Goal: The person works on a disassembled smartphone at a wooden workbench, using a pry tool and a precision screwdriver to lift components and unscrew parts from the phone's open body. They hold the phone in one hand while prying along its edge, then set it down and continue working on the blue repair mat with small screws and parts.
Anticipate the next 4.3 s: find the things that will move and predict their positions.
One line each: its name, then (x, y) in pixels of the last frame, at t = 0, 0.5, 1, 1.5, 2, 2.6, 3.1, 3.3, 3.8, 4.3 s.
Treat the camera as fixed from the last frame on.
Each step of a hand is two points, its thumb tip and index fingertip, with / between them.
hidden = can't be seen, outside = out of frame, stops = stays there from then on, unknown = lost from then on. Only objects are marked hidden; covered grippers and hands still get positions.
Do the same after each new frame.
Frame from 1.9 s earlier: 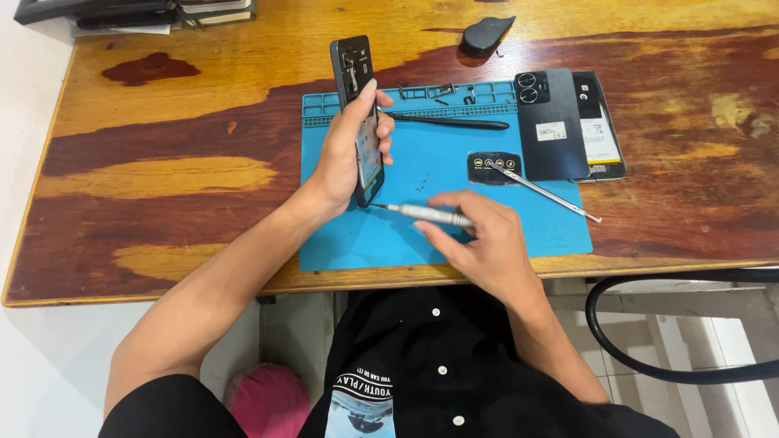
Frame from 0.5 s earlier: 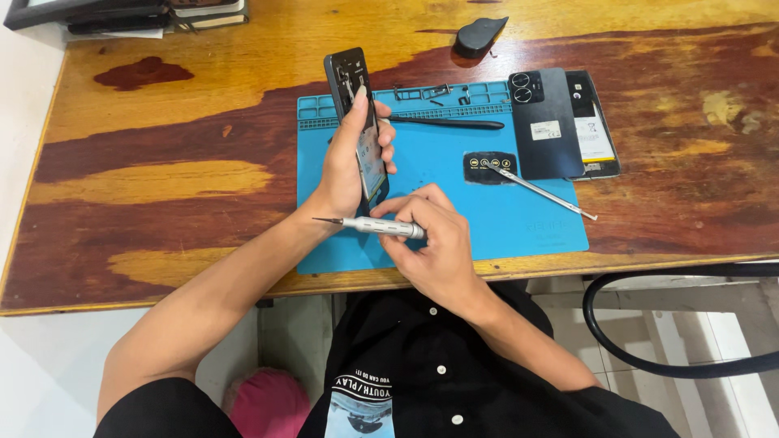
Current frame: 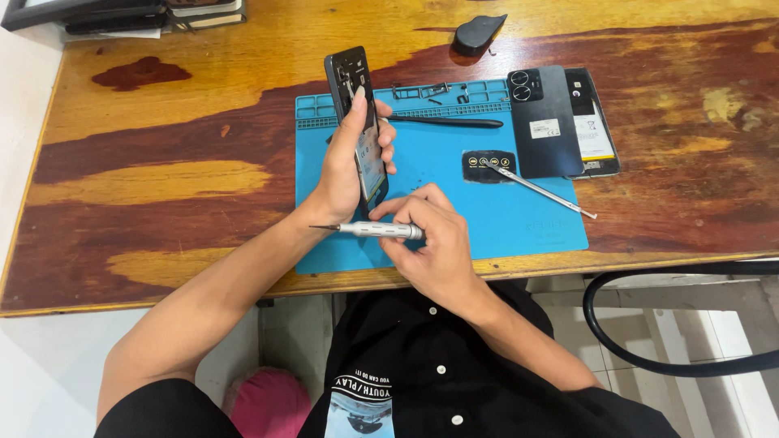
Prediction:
silver precision screwdriver: (372, 229) (363, 225) (354, 234) (366, 227) (399, 203) (377, 219) (368, 223) (362, 230) (362, 231) (347, 243)
left hand: (354, 97)/(389, 114) (361, 106)/(394, 116) (357, 103)/(391, 114) (357, 102)/(391, 113) (351, 98)/(388, 112) (359, 103)/(393, 117) (361, 112)/(394, 119) (355, 107)/(391, 117) (336, 104)/(372, 112) (350, 102)/(390, 125)
right hand: (382, 234)/(398, 232) (383, 235)/(393, 229) (376, 230)/(389, 228) (384, 232)/(396, 226) (392, 218)/(413, 223) (383, 233)/(396, 229) (378, 233)/(396, 227) (379, 236)/(394, 230) (378, 236)/(395, 229) (371, 240)/(384, 234)

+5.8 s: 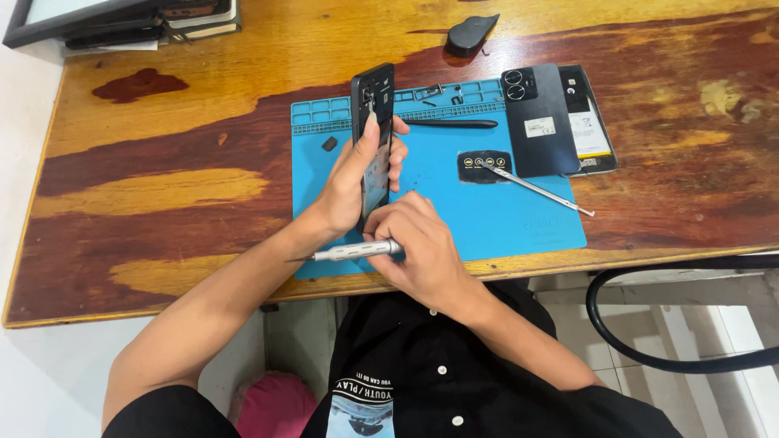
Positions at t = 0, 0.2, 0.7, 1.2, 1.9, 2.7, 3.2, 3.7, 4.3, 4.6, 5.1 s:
black smartphone with its back removed: (375, 146) (373, 146) (373, 144) (337, 128) (341, 128) (339, 121) (348, 128) (355, 135) (354, 132) (350, 129) (348, 127)
silver precision screwdriver: (349, 252) (346, 255) (351, 251) (417, 184) (461, 158) (400, 215) (406, 221) (404, 223) (410, 216) stops
left hand: (366, 121)/(404, 132) (365, 121)/(403, 132) (363, 119)/(402, 132) (315, 88)/(364, 106) (320, 86)/(369, 106) (293, 85)/(384, 90) (323, 94)/(387, 105) (339, 99)/(393, 115) (340, 95)/(391, 115) (339, 92)/(383, 109) (334, 88)/(382, 108)
right hand: (369, 249)/(385, 240) (366, 243)/(384, 239) (369, 246)/(389, 240) (425, 198)/(437, 190) (449, 177)/(466, 185) (403, 228)/(399, 199) (404, 227)/(403, 211) (401, 230)/(401, 211) (403, 226)/(415, 187) (403, 224)/(419, 183) (402, 231)/(418, 187)

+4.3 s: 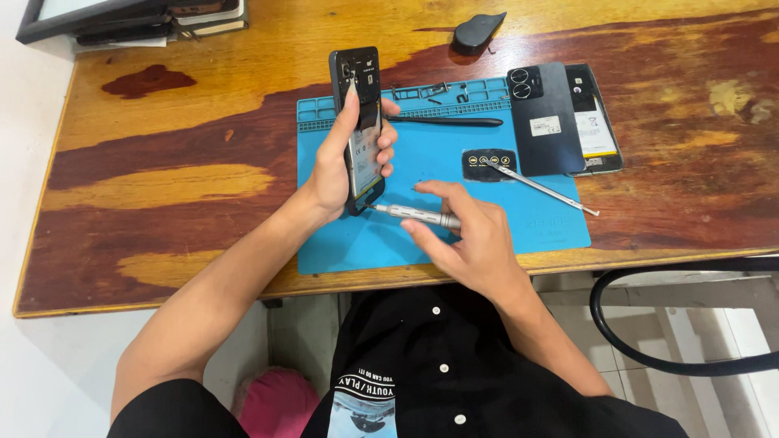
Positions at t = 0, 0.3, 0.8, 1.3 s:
silver precision screwdriver: (414, 214) (413, 211) (412, 210) (424, 201)
left hand: (346, 93)/(396, 113) (345, 90)/(389, 108) (340, 85)/(388, 106) (341, 84)/(379, 100)
right hand: (407, 225)/(419, 185) (407, 222)/(423, 181) (406, 229)/(422, 186) (418, 210)/(425, 195)

